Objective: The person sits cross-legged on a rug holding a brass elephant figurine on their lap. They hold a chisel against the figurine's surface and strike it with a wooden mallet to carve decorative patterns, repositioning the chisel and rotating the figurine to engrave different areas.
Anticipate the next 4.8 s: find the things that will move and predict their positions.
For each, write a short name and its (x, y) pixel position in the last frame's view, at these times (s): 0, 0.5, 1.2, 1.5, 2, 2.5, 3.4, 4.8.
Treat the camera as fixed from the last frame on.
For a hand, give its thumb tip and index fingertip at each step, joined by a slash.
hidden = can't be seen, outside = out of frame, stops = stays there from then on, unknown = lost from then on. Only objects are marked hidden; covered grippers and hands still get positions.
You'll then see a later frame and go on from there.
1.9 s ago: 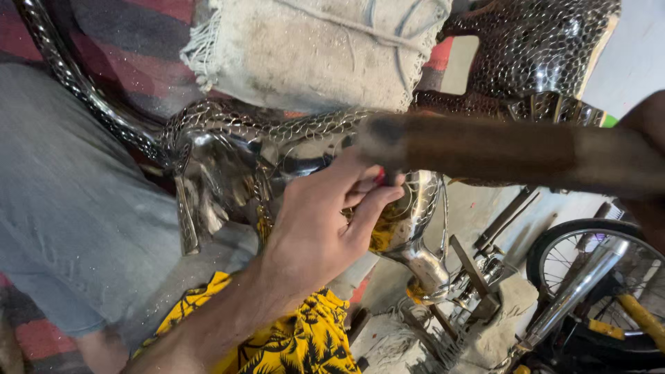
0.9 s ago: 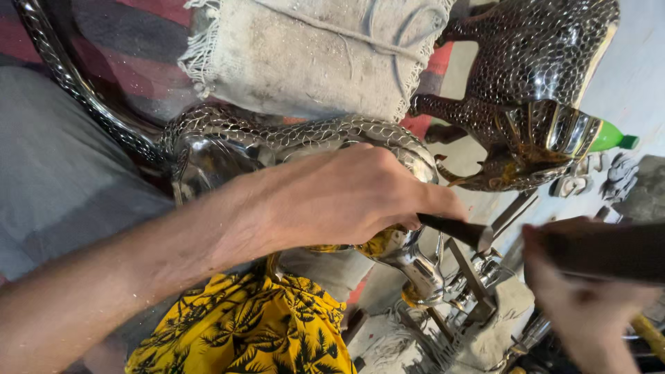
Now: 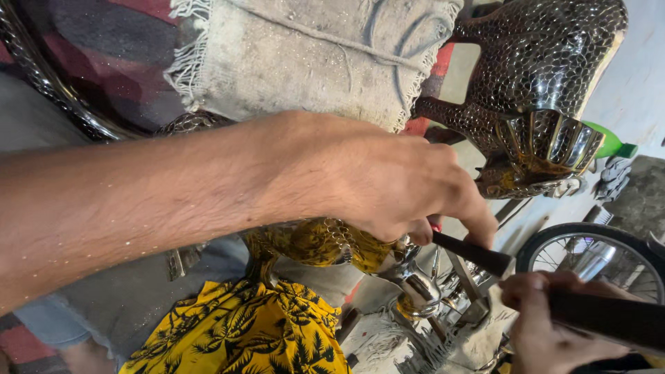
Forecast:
metal chisel with red band: (464, 250) (453, 218) (379, 178) (352, 177) (347, 179) (338, 179) (398, 179) (439, 218)
wooden mallet stick: (603, 317) (577, 254) (492, 116) (376, 106) (347, 56) (294, 49) (436, 98) (589, 191)
left hand: (425, 249)/(493, 258) (407, 204)/(478, 201) (375, 205)/(379, 166) (363, 201)/(353, 177) (360, 201)/(348, 178) (358, 195)/(337, 170) (391, 206)/(399, 162) (411, 220)/(464, 205)
right hand: (519, 273)/(541, 272) (524, 248)/(542, 253) (529, 175)/(504, 124) (487, 135)/(484, 99) (466, 138)/(458, 81) (482, 136)/(468, 86) (541, 183)/(530, 125) (504, 266)/(520, 260)

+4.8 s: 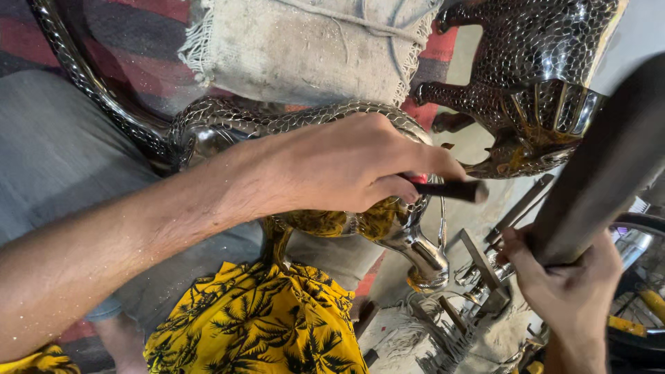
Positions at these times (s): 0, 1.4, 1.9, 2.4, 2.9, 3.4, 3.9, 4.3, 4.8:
metal chisel with red band: (442, 190) (384, 166) (347, 168) (341, 174) (356, 161) (356, 164) (385, 163) (420, 179) (434, 211)
wooden mallet stick: (603, 161) (468, 123) (340, 39) (363, 131) (335, 49) (362, 128) (414, 127) (546, 150) (613, 264)
left hand: (414, 194)/(466, 175) (380, 186)/(390, 156) (356, 186)/(348, 166) (350, 186)/(343, 169) (365, 177)/(356, 153) (368, 178)/(356, 157) (388, 183)/(388, 153) (402, 191)/(425, 157) (408, 196)/(459, 203)
right hand: (517, 244)/(534, 237) (537, 177)/(547, 140) (491, 140)/(508, 97) (501, 152)/(499, 119) (486, 152)/(489, 115) (485, 143)/(488, 113) (518, 158)/(528, 127) (532, 213)/(539, 191) (519, 231)/(543, 231)

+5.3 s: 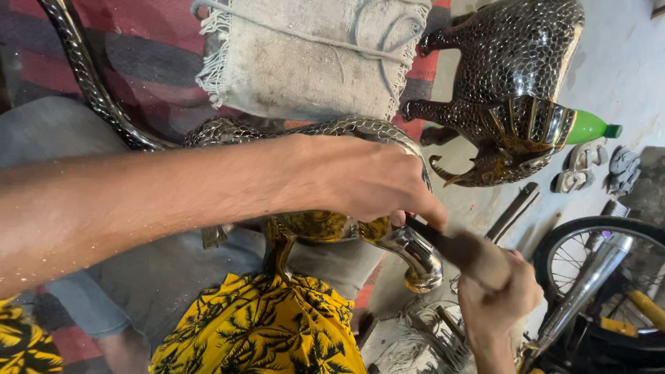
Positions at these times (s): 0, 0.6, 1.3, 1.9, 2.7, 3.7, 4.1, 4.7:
metal chisel with red band: (425, 232) (462, 213) (438, 240) (438, 233) (413, 174) (346, 174) (350, 169) (416, 191)
wooden mallet stick: (476, 258) (590, 248) (594, 308) (591, 313) (495, 157) (388, 143) (400, 136) (578, 156)
left hand: (396, 213)/(439, 230) (420, 214)/(477, 215) (402, 215)/(453, 250) (400, 209)/(461, 235) (390, 194)/(430, 163) (351, 185)/(347, 162) (357, 178)/(350, 157) (396, 202)/(436, 180)
right hand: (470, 254)/(493, 255) (479, 254)/(485, 258) (497, 262)/(506, 269) (513, 265)/(542, 277) (501, 207)/(514, 193) (475, 161)/(482, 137) (480, 148)/(495, 130) (505, 221)/(516, 223)

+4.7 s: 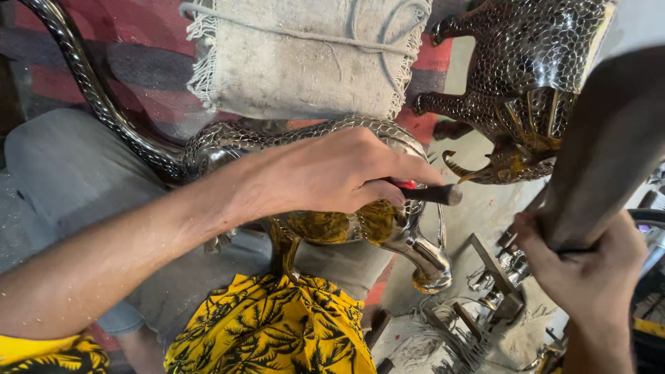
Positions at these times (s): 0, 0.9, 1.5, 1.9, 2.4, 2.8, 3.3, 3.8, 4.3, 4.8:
metal chisel with red band: (424, 193) (432, 229) (384, 134) (369, 147) (366, 149) (403, 148) (432, 155) (436, 181) (445, 198) (442, 210)
wooden mallet stick: (606, 151) (515, 276) (600, 175) (560, 62) (381, 105) (424, 106) (520, 95) (602, 188) (589, 216) (587, 252)
left hand: (404, 205)/(445, 182) (403, 198)/(453, 229) (394, 160)/(393, 111) (380, 169)/(371, 138) (379, 170)/(368, 140) (400, 170)/(403, 132) (416, 179)/(437, 138) (413, 198)/(455, 169) (425, 205)/(471, 185) (411, 207)/(457, 202)
right hand: (523, 221)/(535, 223) (483, 236)/(491, 245) (514, 211)/(528, 208) (531, 143)/(543, 107) (495, 135)/(494, 102) (508, 145)/(500, 106) (514, 167)/(532, 145) (529, 199)/(535, 203) (508, 229)/(511, 231) (500, 232)/(503, 237)

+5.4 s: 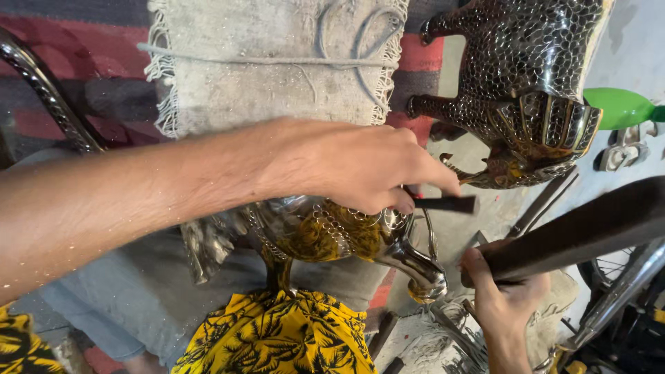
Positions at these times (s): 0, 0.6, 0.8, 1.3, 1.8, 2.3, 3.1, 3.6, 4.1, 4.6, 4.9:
metal chisel with red band: (441, 204) (440, 225) (443, 203) (329, 177) (365, 205) (366, 202) (304, 174) (320, 173) (376, 218) (371, 169) (393, 197)
wooden mallet stick: (577, 234) (561, 276) (531, 250) (521, 217) (535, 240) (465, 175) (399, 103) (386, 99) (555, 234) (551, 236) (557, 211)
left hand: (409, 211)/(464, 196) (398, 209)/(457, 226) (401, 185)/(465, 200) (323, 198)/(334, 161) (344, 209)/(378, 187) (347, 199)/(385, 185) (317, 191)/(299, 166) (324, 195)/(316, 172) (336, 206)/(390, 204) (361, 193)/(383, 154) (364, 210)/(401, 185)
right hand: (473, 248)/(478, 252) (483, 253)/(493, 259) (469, 250)/(481, 257) (464, 248)/(473, 249) (498, 231)/(524, 225) (494, 218)/(516, 187) (484, 126)/(457, 90) (487, 167)/(475, 116) (476, 210)/(491, 202) (485, 249)/(499, 236) (488, 216)/(495, 212)

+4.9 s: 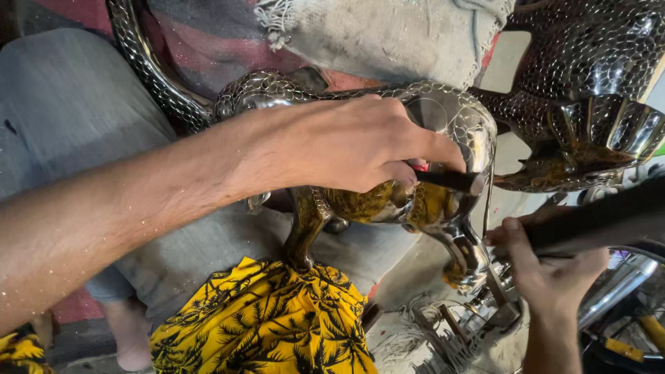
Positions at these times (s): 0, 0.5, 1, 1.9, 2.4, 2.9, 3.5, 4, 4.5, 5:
metal chisel with red band: (445, 180) (414, 187) (406, 159) (330, 135) (326, 136) (317, 137) (342, 130) (383, 140) (394, 148) (405, 156)
wooden mallet stick: (592, 225) (474, 212) (473, 139) (341, 45) (360, 86) (309, 69) (302, 35) (449, 53) (428, 145) (485, 143)
left hand: (409, 189)/(456, 169) (386, 172)/(444, 183) (386, 174)/(413, 150) (341, 154)/(332, 130) (338, 153)/(326, 127) (337, 154)/(314, 129) (355, 152)/(345, 126) (376, 159)/(382, 125) (385, 171)/(420, 146) (388, 172)/(420, 143)
right hand: (517, 220)/(525, 217) (489, 231)/(507, 217) (498, 176)/(518, 170) (431, 110)/(438, 66) (460, 96)/(429, 47) (455, 87)/(418, 16) (440, 97)/(431, 45) (492, 144)/(510, 105) (478, 171)/(494, 160) (475, 189)/(503, 188)

